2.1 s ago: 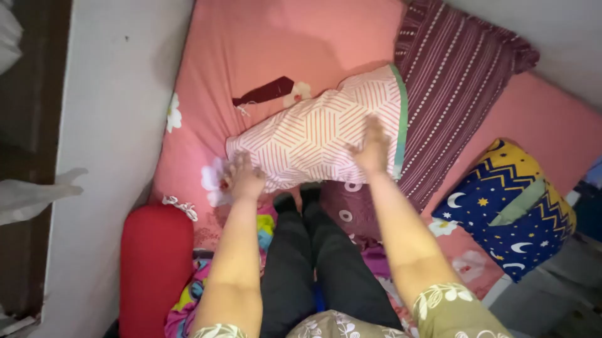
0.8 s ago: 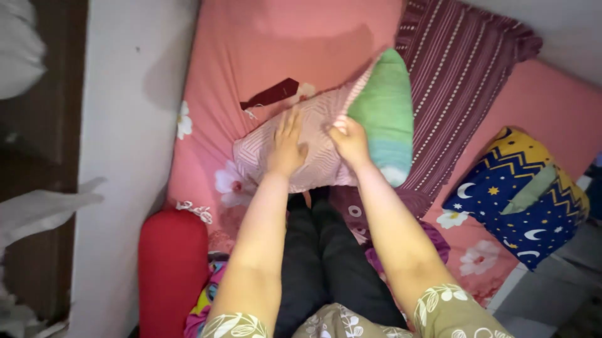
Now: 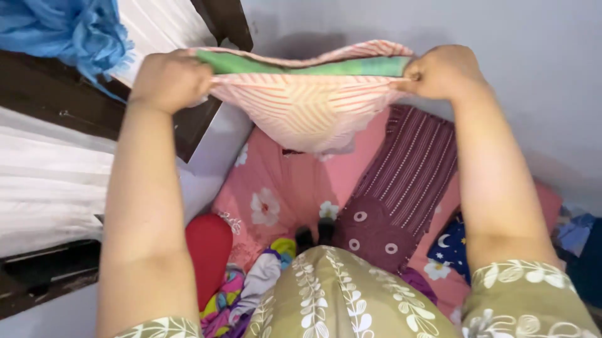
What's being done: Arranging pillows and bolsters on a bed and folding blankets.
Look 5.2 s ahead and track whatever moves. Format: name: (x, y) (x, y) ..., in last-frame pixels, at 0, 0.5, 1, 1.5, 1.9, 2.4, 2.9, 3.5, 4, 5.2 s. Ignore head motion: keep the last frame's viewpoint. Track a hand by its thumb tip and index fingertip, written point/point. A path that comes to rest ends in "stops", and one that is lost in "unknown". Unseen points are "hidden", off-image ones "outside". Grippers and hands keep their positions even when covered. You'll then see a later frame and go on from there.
pink and white geometric-patterned pillow: (306, 99) (272, 66) (320, 104) (350, 15) (331, 118) (336, 97) (342, 96) (362, 102) (350, 108) (334, 108)
small dark red necktie: (293, 152) (293, 152) (293, 152) (293, 152) (293, 152) (293, 152) (293, 152) (293, 152) (293, 152) (337, 149)
left hand: (210, 77)/(200, 80) (277, 24)/(291, 15) (266, 122)/(241, 114) (246, 101)/(265, 109) (270, 125)/(272, 124) (274, 132)/(276, 129) (298, 112)/(284, 107) (343, 112)/(340, 102) (334, 122)/(329, 114) (326, 148)/(324, 146)
right hand: (398, 89)/(407, 84) (308, 103)/(302, 37) (346, 62)/(345, 62) (478, 1)/(451, 1) (387, 133)/(393, 131) (391, 122)/(395, 116) (391, 112)/(402, 106) (387, 114)/(396, 109) (357, 126)/(361, 118) (351, 152)/(350, 153)

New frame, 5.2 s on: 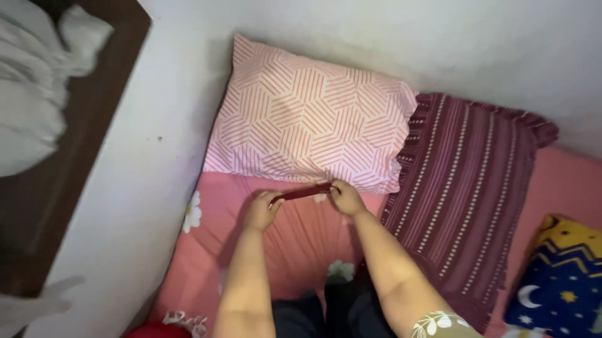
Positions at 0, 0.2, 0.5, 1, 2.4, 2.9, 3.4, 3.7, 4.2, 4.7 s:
small dark red necktie: (304, 193) (294, 217) (309, 273) outside hidden hidden hidden hidden hidden hidden
maroon striped ruffled pillow: (461, 207) (461, 207) (461, 207) (461, 207) (461, 207) (461, 207) (461, 207) (448, 227) (487, 206) (516, 202)
left hand: (284, 200)/(280, 194) (267, 220)/(263, 214) (302, 245)/(320, 241) outside outside outside (376, 285)/(363, 276) (369, 249)/(357, 251) (370, 256)/(373, 255) (393, 189)/(352, 184)
right hand: (331, 188)/(330, 187) (325, 204)/(324, 205) (301, 260)/(307, 253) outside outside outside (451, 284)/(445, 283) (426, 215)/(432, 212) (438, 226)/(433, 222) (450, 245)/(453, 240)

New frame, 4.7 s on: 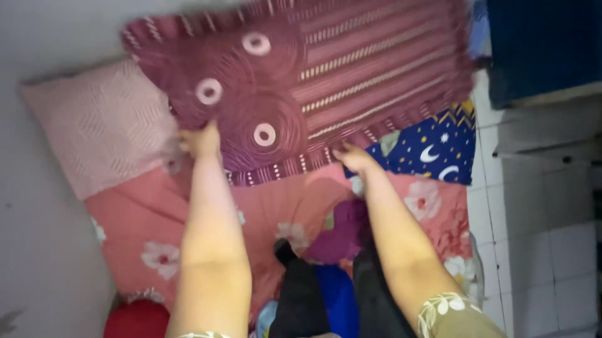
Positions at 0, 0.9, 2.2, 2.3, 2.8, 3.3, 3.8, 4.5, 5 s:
maroon striped ruffled pillow: (315, 84) (324, 86) (374, 89) stops
blue and yellow moon-and-star pillow: (428, 150) (428, 150) (480, 162) (516, 165) (444, 148) (311, 128) (275, 108) (268, 103) (148, 136)
left hand: (222, 111)/(177, 120) (298, 56)/(274, 36) (347, 166)/(343, 139) (352, 169)/(348, 145) (282, 96)/(332, 79) (281, 79)/(236, 39) (260, 119)/(247, 99) (233, 156)/(212, 150) (120, 191)/(118, 190)
right hand: (332, 151)/(343, 143) (406, 33)/(425, 24) (517, 176)/(504, 161) (554, 181)/(549, 168) (397, 183)/(409, 172) (463, 37)/(482, 21) (348, 83)/(360, 56) (343, 109)/(373, 91) (262, 138)/(272, 127)

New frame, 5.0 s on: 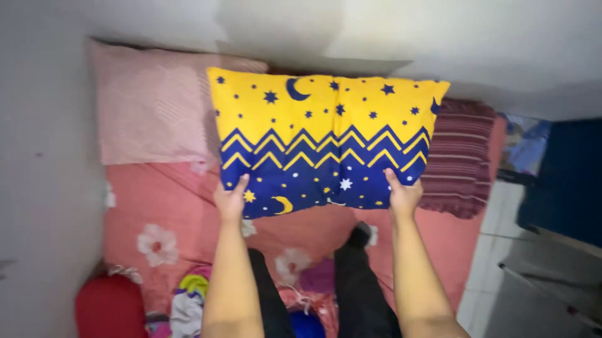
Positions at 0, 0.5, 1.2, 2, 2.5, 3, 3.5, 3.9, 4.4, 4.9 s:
blue and yellow moon-and-star pillow: (325, 143) (213, 66) (209, 98) (210, 102) (213, 92) (175, 94) (174, 75) (192, 95) stops
red bolster: (110, 307) (110, 307) (110, 307) (110, 307) (110, 307) (110, 307) (110, 307) (110, 307) (110, 307) (196, 334)
left hand: (247, 173)/(240, 171) (149, 112)/(114, 107) (201, 93)/(181, 77) (212, 119)/(194, 103) (214, 111)/(200, 95) (177, 111)/(161, 93) (178, 118)/(165, 103) (118, 217)/(104, 211) outside outside
right hand: (388, 169)/(398, 162) (299, 113)/(329, 103) (250, 89)/(266, 75) (254, 107)/(270, 91) (254, 101)/(272, 84) (206, 80)/(215, 58) (230, 108)/(235, 88) (167, 154)/(164, 137) (108, 262)/(97, 242) (126, 303)/(111, 267)

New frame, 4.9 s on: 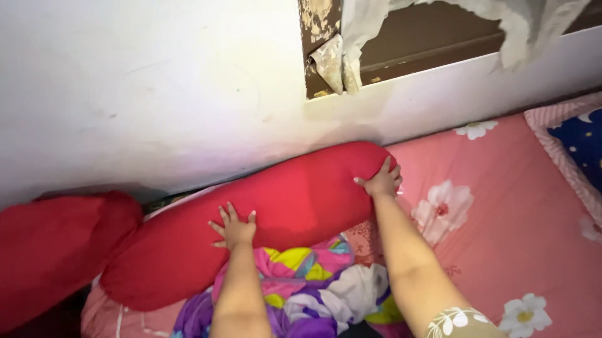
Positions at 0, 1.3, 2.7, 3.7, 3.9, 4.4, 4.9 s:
red bolster: (259, 221) (377, 126) (388, 122) (413, 118) (414, 134) (397, 133) (390, 158)
left hand: (255, 212)/(226, 202) (385, 109)/(381, 112) (407, 116)/(401, 90) (316, 132)/(309, 112) (311, 130)/(306, 110) (315, 134)/(312, 111) (165, 172)/(149, 166)
right hand: (354, 181)/(391, 155) (537, 150)/(599, 152) (481, 107)/(498, 95) (354, 117)/(390, 99) (351, 119)/(389, 99) (356, 144)/(372, 127) (310, 165)/(321, 153)

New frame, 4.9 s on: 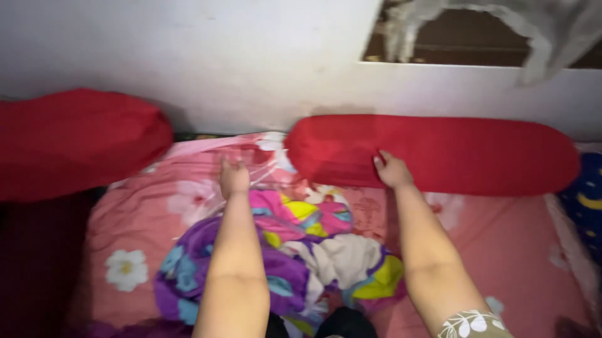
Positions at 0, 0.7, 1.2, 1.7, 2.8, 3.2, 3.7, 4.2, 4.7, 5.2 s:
red rectangular pillow: (75, 146) (100, 159) (109, 173) (285, 160) (352, 137) outside outside outside outside outside
left hand: (241, 158)/(222, 152) (107, 173)/(89, 154) (105, 179)/(109, 177) (247, 88)/(243, 75) (275, 108)/(279, 100) outside/(599, 143) outside outside outside outside
right hand: (373, 158)/(381, 149) (157, 151)/(147, 114) (182, 162)/(185, 156) (398, 75)/(408, 70) (482, 213)/(480, 211) outside outside outside outside outside

